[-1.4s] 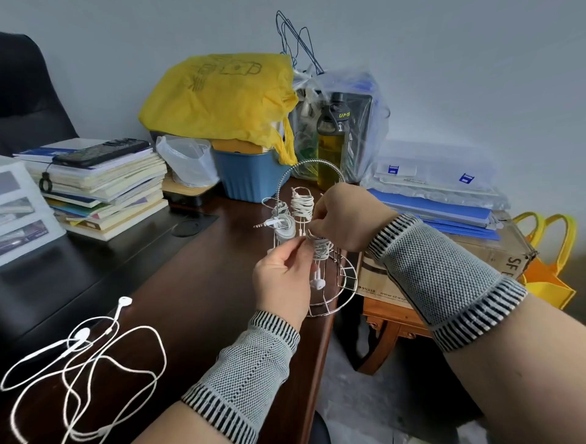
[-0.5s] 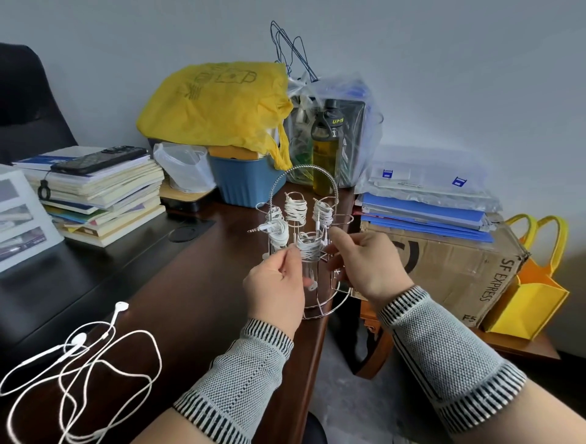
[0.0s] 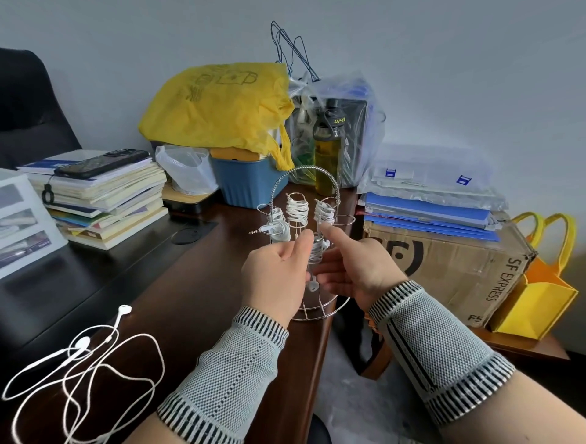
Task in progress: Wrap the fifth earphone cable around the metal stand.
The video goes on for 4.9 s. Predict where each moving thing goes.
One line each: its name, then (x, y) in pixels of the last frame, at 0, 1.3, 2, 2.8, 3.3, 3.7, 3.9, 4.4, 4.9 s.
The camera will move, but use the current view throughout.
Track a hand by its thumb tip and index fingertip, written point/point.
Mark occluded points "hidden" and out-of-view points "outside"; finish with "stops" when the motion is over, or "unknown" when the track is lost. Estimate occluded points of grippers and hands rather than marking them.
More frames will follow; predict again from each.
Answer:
metal wire stand: (307, 252) (307, 252) (307, 252) (307, 252) (307, 252) (294, 263) (288, 259) (281, 258) (279, 254)
white wired earphones: (317, 250) (311, 242) (311, 244) (312, 244) (311, 246) (247, 231) stops
left hand: (304, 228)/(310, 268) (296, 269)/(304, 256) (308, 276)/(319, 269) (296, 282)/(313, 268) (291, 290)/(315, 279) (267, 279)/(287, 280) (244, 280)/(260, 269) (256, 304)/(262, 303) (261, 303)/(263, 300)
right hand: (317, 223)/(317, 259) (320, 262)/(315, 256) (313, 265)/(314, 256) (306, 265)/(313, 274) (313, 271)/(319, 275) (299, 312)/(308, 275) (284, 314)/(302, 287) (268, 308)/(290, 289) (272, 298)/(280, 292)

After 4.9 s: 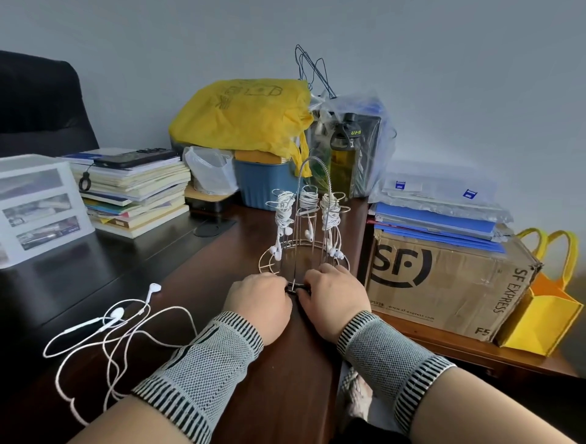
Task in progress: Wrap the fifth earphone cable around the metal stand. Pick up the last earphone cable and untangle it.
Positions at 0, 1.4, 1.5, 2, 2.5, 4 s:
white wired earphones: (116, 339) (116, 339) (157, 372) (199, 358) (198, 362) (234, 348)
left hand: (287, 287)/(286, 287) (185, 287)/(175, 267) (170, 308)/(161, 290) (206, 282)/(233, 277) (209, 292)/(212, 287) (263, 294)/(264, 300)
right hand: (297, 282)/(303, 279) (234, 295)/(227, 286) (227, 299)/(218, 287) (264, 303)/(250, 279) (253, 307)/(252, 305) (288, 294)/(291, 280)

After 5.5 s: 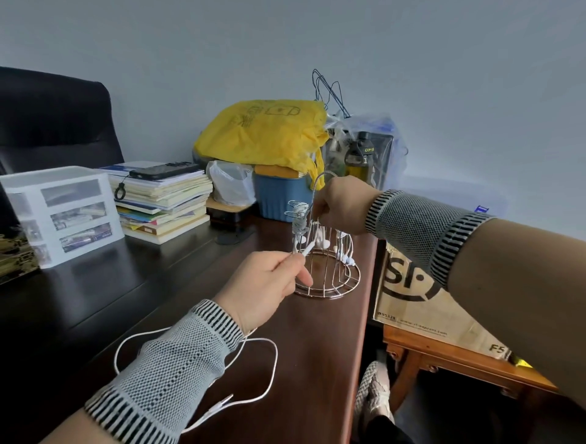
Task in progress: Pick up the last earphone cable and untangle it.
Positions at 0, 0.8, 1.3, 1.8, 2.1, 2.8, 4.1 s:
white wired earphones: (253, 341) (268, 347) (270, 324) (304, 347) (293, 361) (306, 318) (316, 312)
left hand: (297, 253)/(307, 286) (307, 266)/(307, 303) (272, 292)/(271, 313) (320, 307)/(320, 328) (317, 321)/(302, 346) (240, 273)/(241, 278) (280, 288)/(280, 297)
right hand: (319, 210)/(311, 216) (315, 263)/(303, 278) (338, 270)/(334, 285) (324, 312)/(305, 268) (318, 317)/(320, 328) (345, 313)/(361, 333) (371, 313)/(376, 344)

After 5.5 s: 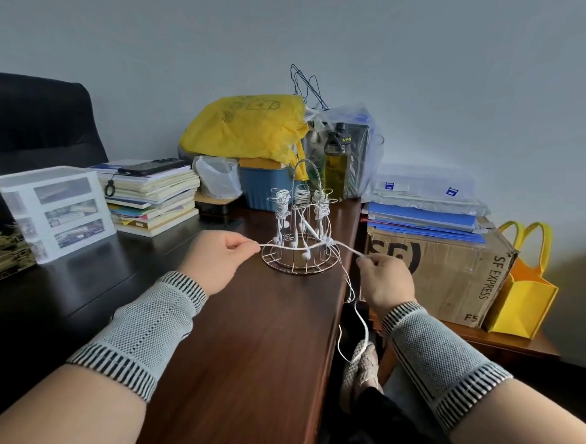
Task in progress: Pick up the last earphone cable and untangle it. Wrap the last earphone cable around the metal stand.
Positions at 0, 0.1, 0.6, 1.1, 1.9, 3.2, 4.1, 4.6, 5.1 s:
white wired earphones: (334, 256) (337, 284) (340, 266) (306, 249) (344, 272) (314, 244) (313, 252) (309, 248) (310, 247)
left hand: (259, 242)/(261, 249) (271, 247)/(274, 256) (271, 240)/(273, 247) (290, 247)/(290, 259) (299, 223)/(290, 211) (310, 244)/(308, 247) (308, 247)/(313, 247) (302, 238)/(314, 243) (300, 231)/(306, 224)
right hand: (365, 256)/(357, 263) (347, 257)/(348, 240) (347, 241)/(343, 260) (308, 253)/(298, 245) (380, 233)/(377, 251) (323, 249)/(321, 256) (315, 265)/(319, 285) (315, 268)/(324, 283) (315, 271)/(321, 286)

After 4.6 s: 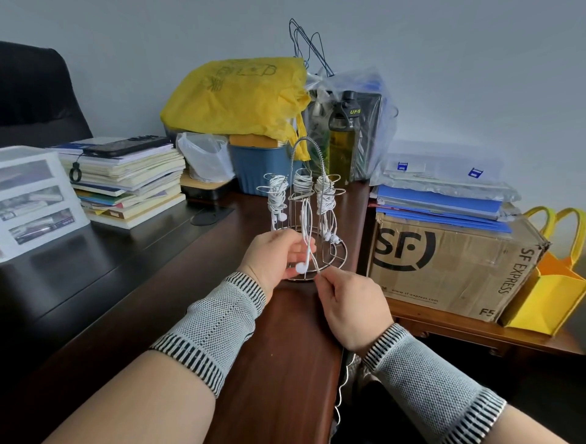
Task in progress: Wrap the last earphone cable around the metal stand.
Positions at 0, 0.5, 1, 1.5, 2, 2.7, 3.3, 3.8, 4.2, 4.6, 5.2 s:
metal wire stand: (303, 221) (303, 221) (303, 221) (303, 221) (303, 221) (303, 221) (304, 222) (303, 235) stops
white wired earphones: (309, 249) (310, 247) (310, 246) (311, 244) (314, 242) (314, 227) (307, 218) (319, 227) (322, 229) (313, 228) (312, 226)
left hand: (301, 236)/(315, 242) (298, 226)/(305, 217) (301, 230)/(311, 231) (306, 228)/(325, 226) (318, 232)/(327, 233) (303, 206)/(307, 210) (286, 202)/(293, 218) (303, 230)/(318, 236) (306, 232)/(312, 227) (300, 239)/(312, 224) (310, 225)/(317, 229)
right hand: (317, 274)/(327, 292) (315, 280)/(323, 297) (315, 280)/(325, 298) (312, 276)/(326, 297) (342, 268)/(339, 290) (335, 245)/(331, 264) (325, 230)/(324, 252) (338, 234)/(333, 244) (337, 236)/(336, 251) (324, 235)/(319, 248) (320, 232)/(315, 248)

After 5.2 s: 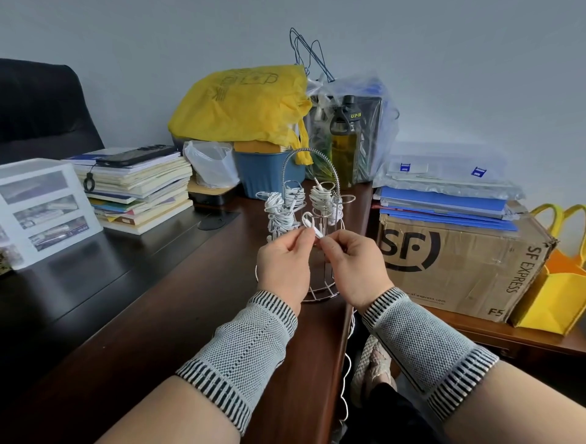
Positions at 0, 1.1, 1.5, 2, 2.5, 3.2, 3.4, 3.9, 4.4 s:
white wired earphones: (313, 228) (321, 227) (316, 229) (313, 228) (329, 248) (315, 230) (352, 282) (317, 234) (318, 233)
left hand: (311, 227)/(318, 230) (315, 214)/(324, 225) (313, 227)/(312, 225) (316, 233)/(320, 231) (317, 231)/(326, 238) (320, 232)/(319, 236) (309, 251)/(309, 265) (322, 240)/(328, 239) (324, 239)/(320, 229)
right hand: (321, 234)/(316, 249) (328, 239)/(327, 260) (321, 241)/(319, 258) (315, 241)/(320, 268) (361, 253)/(371, 270) (302, 196)/(315, 199) (295, 210)/(308, 219) (333, 236)/(337, 255) (330, 230)/(338, 244)

